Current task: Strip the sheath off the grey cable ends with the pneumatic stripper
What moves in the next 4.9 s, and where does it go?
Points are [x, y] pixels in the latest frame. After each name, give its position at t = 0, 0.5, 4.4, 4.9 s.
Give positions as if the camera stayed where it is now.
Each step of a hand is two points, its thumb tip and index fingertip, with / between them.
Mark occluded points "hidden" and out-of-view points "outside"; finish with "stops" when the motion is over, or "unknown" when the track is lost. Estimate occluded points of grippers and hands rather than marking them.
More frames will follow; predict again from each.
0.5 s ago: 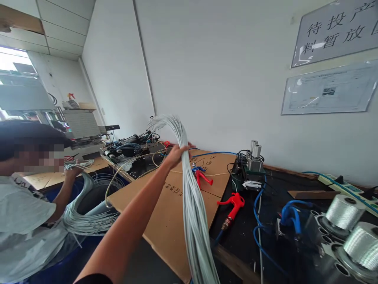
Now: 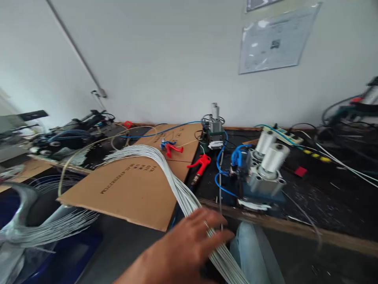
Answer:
bundle of grey cables: [162, 160] [180, 182] [165, 174] [165, 174]
single grey cable: hidden hidden [267, 272] [260, 276]
left hand: [227, 268]/[230, 232] outside unknown

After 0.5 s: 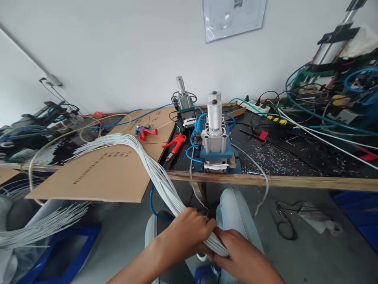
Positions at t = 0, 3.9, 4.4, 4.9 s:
bundle of grey cables: [148, 162] [134, 158] stops
single grey cable: hidden [212, 213] [207, 217] [205, 228]
right hand: [214, 254]/[206, 239] [222, 193]/[217, 207] [216, 198]/[213, 214] [212, 205]/[215, 224]

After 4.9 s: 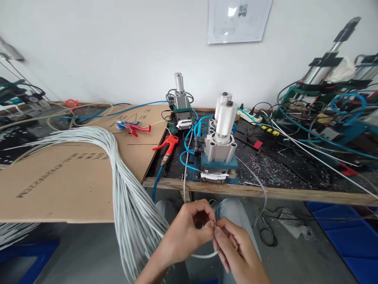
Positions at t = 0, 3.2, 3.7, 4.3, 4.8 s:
single grey cable: [204, 256] [202, 254] [199, 262] [194, 271] [199, 265]
left hand: [212, 226]/[212, 227] [206, 236]/[198, 237] [208, 221]/[203, 233] [208, 230]/[198, 239] [204, 221]/[202, 235]

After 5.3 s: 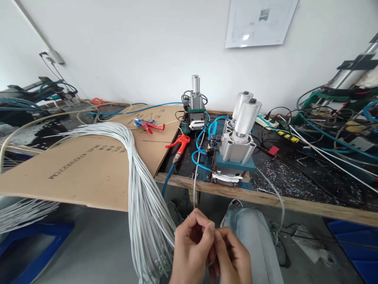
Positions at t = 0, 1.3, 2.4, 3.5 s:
left hand: [214, 216]/[207, 233] [215, 218]/[211, 234] [223, 216]/[213, 231] [219, 215]/[212, 231]

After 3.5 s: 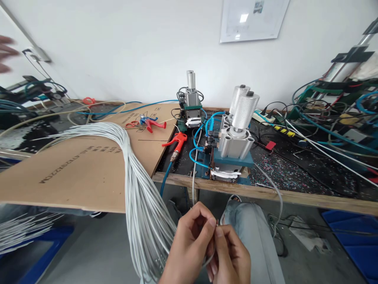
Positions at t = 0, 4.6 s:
single grey cable: [207, 263] [203, 210]
left hand: [218, 213]/[212, 229] [222, 267]/[220, 259]
right hand: [220, 226]/[211, 247] [239, 193]/[234, 188]

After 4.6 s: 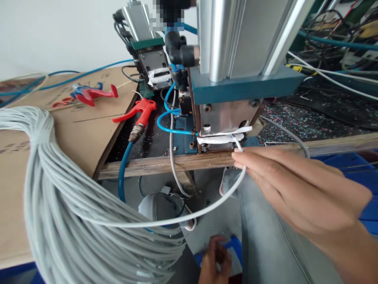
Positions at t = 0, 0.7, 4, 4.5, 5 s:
single grey cable: [189, 217] [185, 210] hidden hidden hidden
right hand: [252, 167]/[239, 159] [251, 159]/[238, 153] unknown

